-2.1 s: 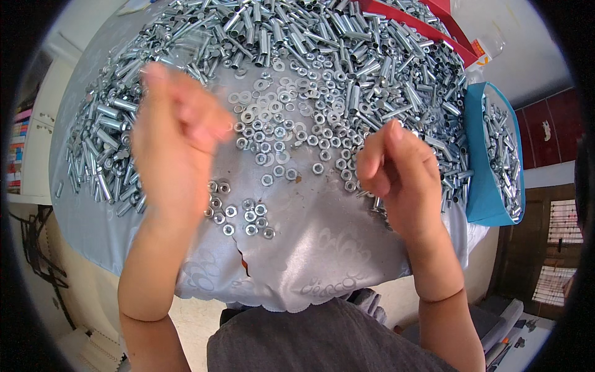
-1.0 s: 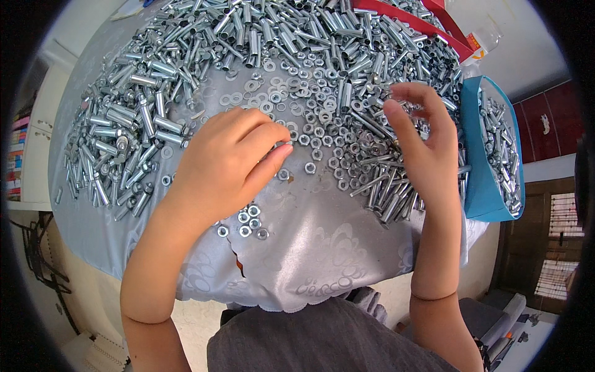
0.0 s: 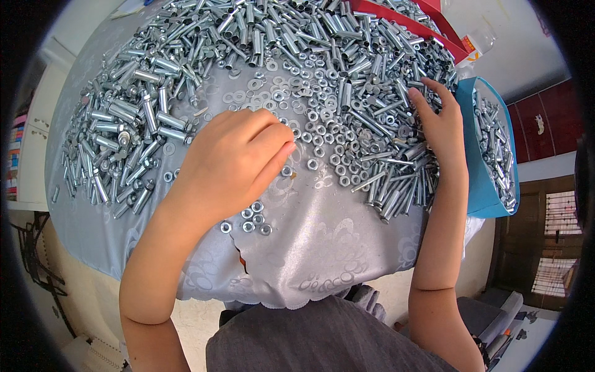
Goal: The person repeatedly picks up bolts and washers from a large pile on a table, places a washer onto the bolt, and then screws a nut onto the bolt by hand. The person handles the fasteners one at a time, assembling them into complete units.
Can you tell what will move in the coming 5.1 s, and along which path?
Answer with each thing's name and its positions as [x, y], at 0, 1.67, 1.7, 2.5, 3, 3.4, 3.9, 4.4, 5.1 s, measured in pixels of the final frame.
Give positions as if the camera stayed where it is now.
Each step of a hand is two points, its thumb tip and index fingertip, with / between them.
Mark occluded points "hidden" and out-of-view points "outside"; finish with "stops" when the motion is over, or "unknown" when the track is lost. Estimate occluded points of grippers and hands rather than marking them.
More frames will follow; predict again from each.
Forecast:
steel anchor bolt: hidden [307, 135] [305, 131] [323, 138] [337, 159] [322, 144] [310, 160] [313, 122] [316, 133]
steel sleeve tube: hidden hidden hidden hidden [335, 158] [322, 144] [315, 133] [308, 122] [314, 133]
flat steel washer: hidden hidden hidden hidden [300, 144] [294, 136] [312, 157] [351, 134] [347, 136]
left hand: [284, 150]/[281, 143] [288, 143]/[289, 126] [285, 139]/[287, 123] [292, 147]/[293, 129] [314, 163]/[301, 136] [299, 149]/[293, 132] [311, 177]/[304, 158] [283, 118]/[280, 114] [291, 121]/[288, 124]
right hand: [414, 93]/[426, 84] [335, 151]/[332, 123] [337, 150]/[335, 121] [345, 150]/[343, 103] [327, 172]/[328, 126] [358, 148]/[368, 107] [323, 159]/[327, 157] [359, 129]/[354, 127] [355, 133]/[351, 124]

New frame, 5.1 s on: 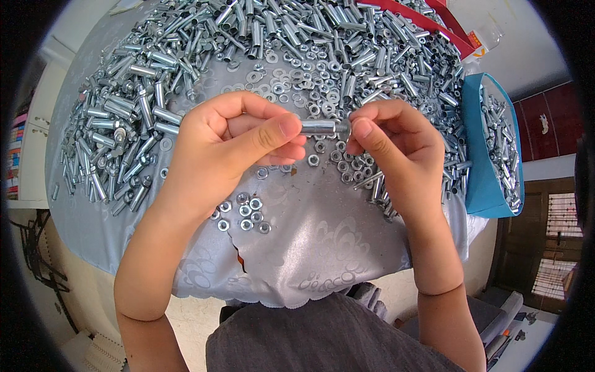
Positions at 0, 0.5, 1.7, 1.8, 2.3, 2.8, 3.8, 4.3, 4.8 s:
steel anchor bolt: [318, 127] [306, 147] [297, 159] [295, 161] [293, 163] [289, 151] [290, 159] [317, 166] [305, 178]
steel sleeve tube: [316, 127] [302, 145] [288, 157] [291, 160] [290, 162] [281, 149] [287, 159] [316, 166] [306, 178]
flat steel washer: [351, 131] [315, 152] [300, 161] [304, 162] [301, 167] [295, 153] [298, 162] [326, 165] [319, 180]
small spring washer: hidden hidden [326, 169] [321, 169] [306, 167] [299, 154] [302, 163] [329, 165] [322, 181]
steel hex nut: hidden hidden hidden hidden hidden hidden [310, 165] [338, 164] [328, 181]
left hand: [291, 115]/[288, 118] [291, 117]/[305, 140] [289, 108]/[279, 170] [291, 111]/[285, 173] [296, 122]/[289, 176] [281, 111]/[277, 163] [289, 113]/[287, 166] [312, 138]/[302, 188] [300, 148]/[281, 188]
right hand: [359, 128]/[355, 118] [327, 169]/[333, 147] [338, 176]/[339, 161] [330, 182]/[330, 164] [323, 183]/[321, 156] [327, 173]/[323, 156] [327, 184]/[321, 159] [325, 183]/[337, 161] [312, 199]/[323, 156]

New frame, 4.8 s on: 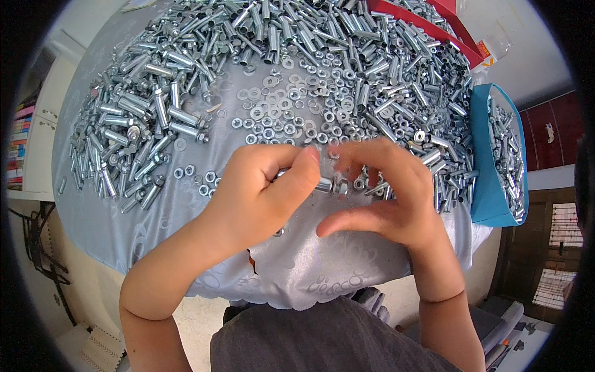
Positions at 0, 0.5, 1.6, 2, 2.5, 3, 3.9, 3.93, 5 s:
steel anchor bolt: [321, 184] [320, 184] [322, 189] [322, 188] [327, 182] [329, 194] [329, 202] [329, 204] hidden
steel sleeve tube: [322, 184] [321, 184] [324, 189] [324, 188] [329, 183] [329, 190] [331, 202] [330, 204] hidden
flat steel washer: [335, 186] [331, 188] [335, 192] [336, 191] [340, 187] [339, 193] [337, 204] [337, 206] hidden
small spring washer: [337, 187] [335, 188] [338, 193] [338, 193] [342, 187] [342, 193] [340, 205] [340, 206] hidden
steel hex nut: [343, 188] [341, 188] [342, 194] [343, 194] [347, 188] [334, 197] [343, 206] [343, 208] hidden
left hand: [317, 155]/[296, 193] [317, 155]/[299, 195] [317, 159]/[300, 195] [317, 159]/[300, 197] [323, 155]/[317, 180] [322, 173]/[307, 196] [324, 182]/[301, 191] [323, 184]/[301, 192] [91, 74]/[111, 71]
right hand: [327, 204]/[339, 163] [337, 213]/[348, 168] [338, 211]/[346, 180] [327, 208]/[337, 174] [327, 207]/[342, 182] [330, 214]/[337, 187] [325, 227]/[330, 209] [325, 228]/[331, 212] [423, 113]/[408, 171]

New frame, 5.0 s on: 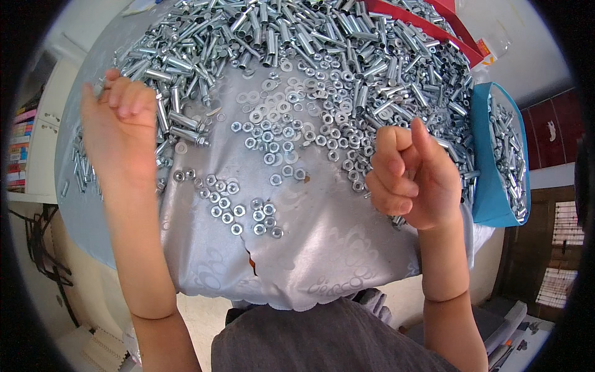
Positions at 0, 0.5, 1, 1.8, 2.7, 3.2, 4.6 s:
steel anchor bolt: hidden hidden hidden [389, 89] [391, 88] [364, 120] [339, 180]
left hand: [93, 80]/[113, 77] [180, 59]/[202, 79] [237, 83]/[250, 112] [253, 93]/[265, 124] [266, 104]/[273, 134] [317, 151]/[313, 101] [325, 186]/[324, 181]
right hand: [419, 113]/[405, 172] [471, 93]/[456, 98] [436, 95]/[436, 88] [411, 100]/[407, 90] [410, 105]/[409, 93] [394, 118]/[382, 110] [388, 114]/[374, 128]

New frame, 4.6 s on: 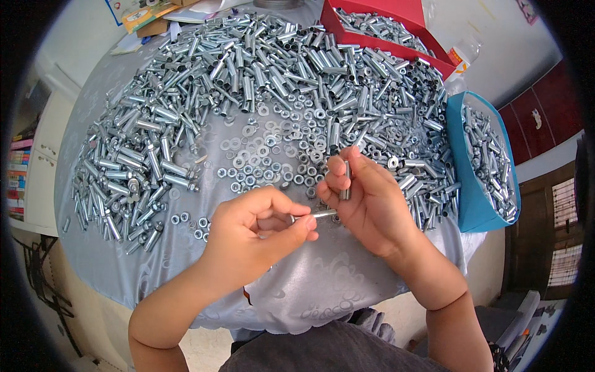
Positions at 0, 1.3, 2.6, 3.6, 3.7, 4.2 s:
steel anchor bolt: [316, 215] [311, 195] [249, 156] [243, 149] stops
steel sleeve tube: [345, 180] [309, 195] [242, 162] [235, 154] stops
flat steel washer: hidden hidden hidden [280, 200] [287, 202] [301, 212]
left hand: [302, 222]/[301, 218] [300, 209]/[298, 195] [219, 142]/[214, 202] [216, 138]/[218, 195] stops
right hand: [356, 148]/[344, 163] [336, 176]/[333, 175] [339, 169]/[317, 167] [313, 215]/[290, 201] [313, 217]/[296, 206] [318, 221]/[314, 207]

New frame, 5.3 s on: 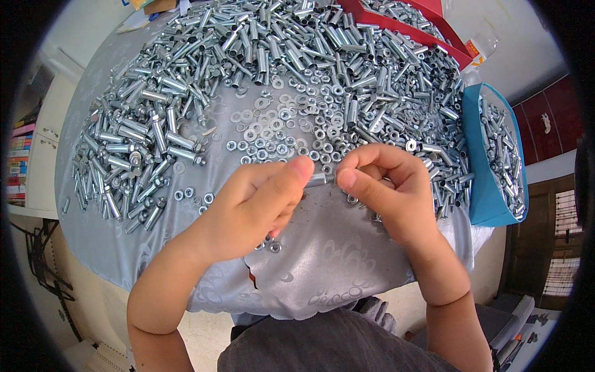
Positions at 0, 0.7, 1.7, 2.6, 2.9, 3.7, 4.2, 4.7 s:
steel anchor bolt: [316, 179] [330, 194] [309, 191] [225, 139] [253, 153] [305, 183] [312, 193] [312, 200]
steel sleeve tube: [315, 179] [331, 194] [305, 191] [221, 147] [244, 157] [302, 183] [310, 193] [312, 200]
flat steel washer: [336, 176] hidden [325, 192] [227, 135] [261, 151] [319, 183] [326, 193] [328, 201]
small spring washer: hidden [353, 176] [331, 193] [227, 133] [265, 149] [323, 182] [330, 193] [332, 202]
steel hex nut: hidden hidden hidden hidden hidden [334, 181] [335, 193] [338, 203]
left hand: [302, 160]/[282, 215] [323, 186]/[312, 219] [300, 164]/[264, 209] [229, 120]/[213, 175] [245, 127]/[227, 184] [283, 145]/[262, 205] [294, 162]/[277, 217] [294, 168]/[275, 218]
right hand: [340, 178]/[339, 173] [378, 129]/[327, 144] [430, 223]/[361, 102] [333, 180]/[346, 170] [332, 179]/[343, 168] [332, 200]/[334, 173] [335, 199]/[347, 181] [336, 233]/[342, 202]

